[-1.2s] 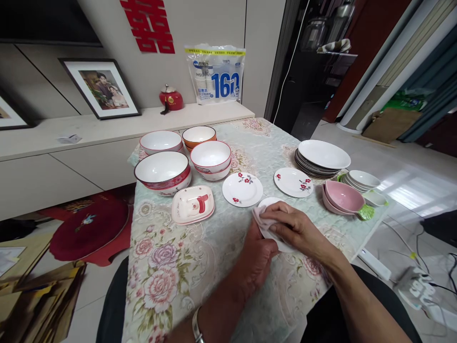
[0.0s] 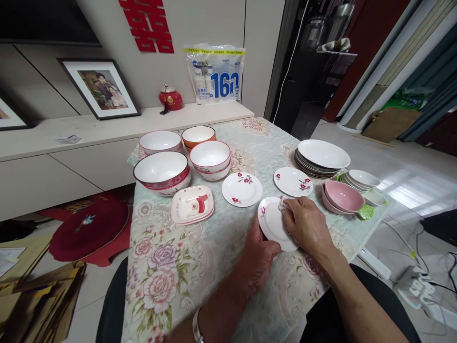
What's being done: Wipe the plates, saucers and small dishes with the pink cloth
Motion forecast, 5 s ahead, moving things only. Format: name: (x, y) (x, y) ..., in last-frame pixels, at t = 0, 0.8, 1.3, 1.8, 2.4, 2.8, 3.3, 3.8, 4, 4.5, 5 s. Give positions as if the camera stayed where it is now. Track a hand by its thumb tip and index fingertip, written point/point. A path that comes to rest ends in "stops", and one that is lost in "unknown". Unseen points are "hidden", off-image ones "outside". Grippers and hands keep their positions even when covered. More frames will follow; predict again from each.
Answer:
pink cloth: (283, 205) (297, 224) (282, 235) (289, 226) (292, 240) (295, 222) (280, 202) (288, 246) (283, 257) (280, 261) (280, 261)
small white plate with red flowers: (279, 224) (279, 224) (277, 223) (277, 222) (276, 220) (278, 222) (278, 223) (254, 204) (251, 201) (257, 200) (281, 190)
left hand: (286, 251)/(275, 204) (280, 245)/(274, 206) (279, 251)/(277, 210) (282, 249)/(272, 204) (280, 249)/(274, 204) (281, 247)/(273, 205) (279, 249)/(272, 205) (263, 229)/(244, 195) (258, 224)/(238, 192) (267, 226)/(247, 193) (272, 224)/(256, 200)
right hand: (286, 209)/(283, 204) (290, 222)/(282, 220) (275, 237)/(265, 235) (286, 212)/(282, 207) (284, 245)/(277, 245) (290, 209)/(285, 205) (281, 207)/(275, 197) (278, 218)/(280, 222) (276, 224)/(277, 234) (274, 207)/(278, 216) (293, 196)/(301, 203)

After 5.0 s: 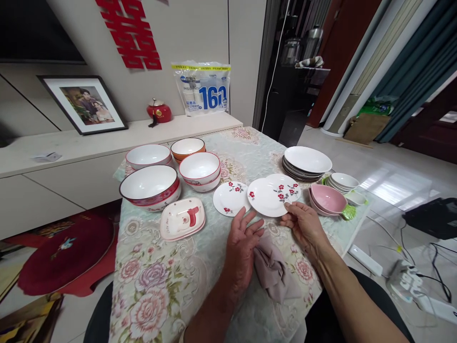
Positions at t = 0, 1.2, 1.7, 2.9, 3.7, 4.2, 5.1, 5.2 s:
pink cloth: (276, 271) (276, 271) (276, 271) (276, 271) (269, 267) (262, 228) stops
small white plate with red flowers: (270, 197) (280, 188) stops
small white plate with red flowers: (231, 198) (231, 198) (231, 198) (223, 200) (226, 209) (227, 206) (230, 210) (230, 211)
left hand: (261, 232)/(246, 208) (260, 233)/(254, 217) (259, 232)/(254, 218) (247, 229)/(238, 218) (237, 217)/(231, 208) (241, 216)/(230, 204) (249, 227)/(242, 206) (249, 227)/(241, 206)
right hand: (281, 202)/(289, 208) (291, 196)/(298, 198) (293, 207)/(298, 202) (241, 200)/(244, 195) (272, 264)/(252, 241) (256, 200)/(253, 198) (250, 197)/(246, 195) (246, 200)/(241, 197)

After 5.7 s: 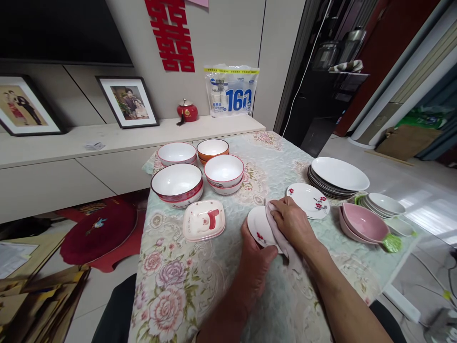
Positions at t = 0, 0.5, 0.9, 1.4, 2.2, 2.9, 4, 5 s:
pink cloth: (281, 238) (282, 245) (281, 251) (279, 247) (280, 250) (277, 251) stops
left hand: (277, 248)/(256, 216) (279, 246)/(264, 219) (271, 251)/(265, 225) (272, 239)/(261, 217) (263, 223)/(265, 220) (269, 243)/(265, 215) (271, 241)/(265, 220) (270, 245)/(267, 225)
right hand: (275, 211)/(269, 204) (264, 219)/(254, 214) (263, 223)/(252, 217) (270, 214)/(263, 209) (261, 220)/(249, 214) (267, 216)/(255, 209) (267, 218)/(254, 211) (263, 223)/(249, 217)

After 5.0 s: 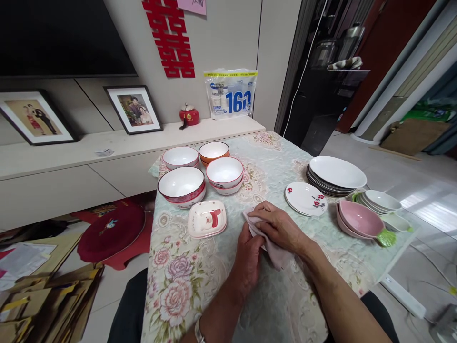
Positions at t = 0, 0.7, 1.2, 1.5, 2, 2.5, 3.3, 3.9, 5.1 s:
right hand: (261, 221)/(248, 215) (262, 221)/(249, 215) (270, 212)/(263, 208) (261, 221)/(253, 216) (255, 226)/(247, 222) (273, 210)/(269, 205) (267, 214)/(259, 208) (274, 210)/(268, 205) (273, 210)/(268, 206)

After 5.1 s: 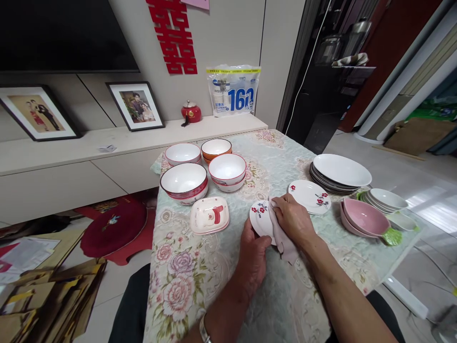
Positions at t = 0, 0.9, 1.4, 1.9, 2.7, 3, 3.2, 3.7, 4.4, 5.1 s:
pink cloth: (283, 240) (276, 242) (281, 237) (289, 246) (280, 252) (283, 245) (280, 245) (287, 252) (276, 243) (282, 240)
right hand: (277, 207)/(271, 203) (265, 213)/(254, 208) (278, 207)/(271, 203) (281, 219)/(271, 217) (264, 220)/(259, 220) (275, 212)/(272, 213) (269, 213)/(263, 213) (264, 231)/(252, 229) (264, 216)/(253, 211) (273, 210)/(263, 205)

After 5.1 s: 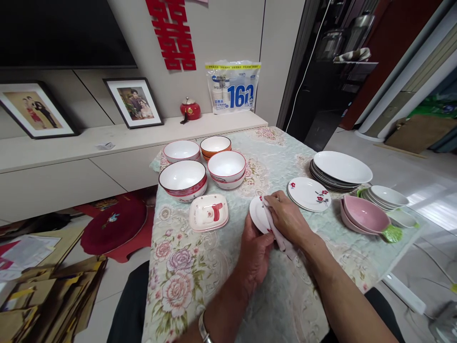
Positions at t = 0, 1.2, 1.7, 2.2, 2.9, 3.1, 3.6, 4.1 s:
pink cloth: (281, 237) (284, 238) (292, 249) (291, 248) (286, 249) (281, 240) (279, 240) (278, 226)
small white plate with red flowers: (266, 217) (269, 223) (268, 220) (269, 220) (268, 220) (267, 219) (262, 213) (268, 199)
left hand: (276, 234)/(263, 207) (274, 244)/(269, 214) (275, 240)/(266, 209) (274, 243)/(266, 209) (275, 242)/(266, 209) (272, 243)/(268, 210) (266, 235)/(260, 207) (265, 223)/(253, 206)
right hand: (272, 207)/(262, 202) (270, 206)/(262, 200) (269, 225)/(261, 227) (283, 211)/(280, 213) (273, 215)/(271, 217) (268, 209)/(263, 210) (270, 234)/(251, 214) (274, 204)/(268, 195)

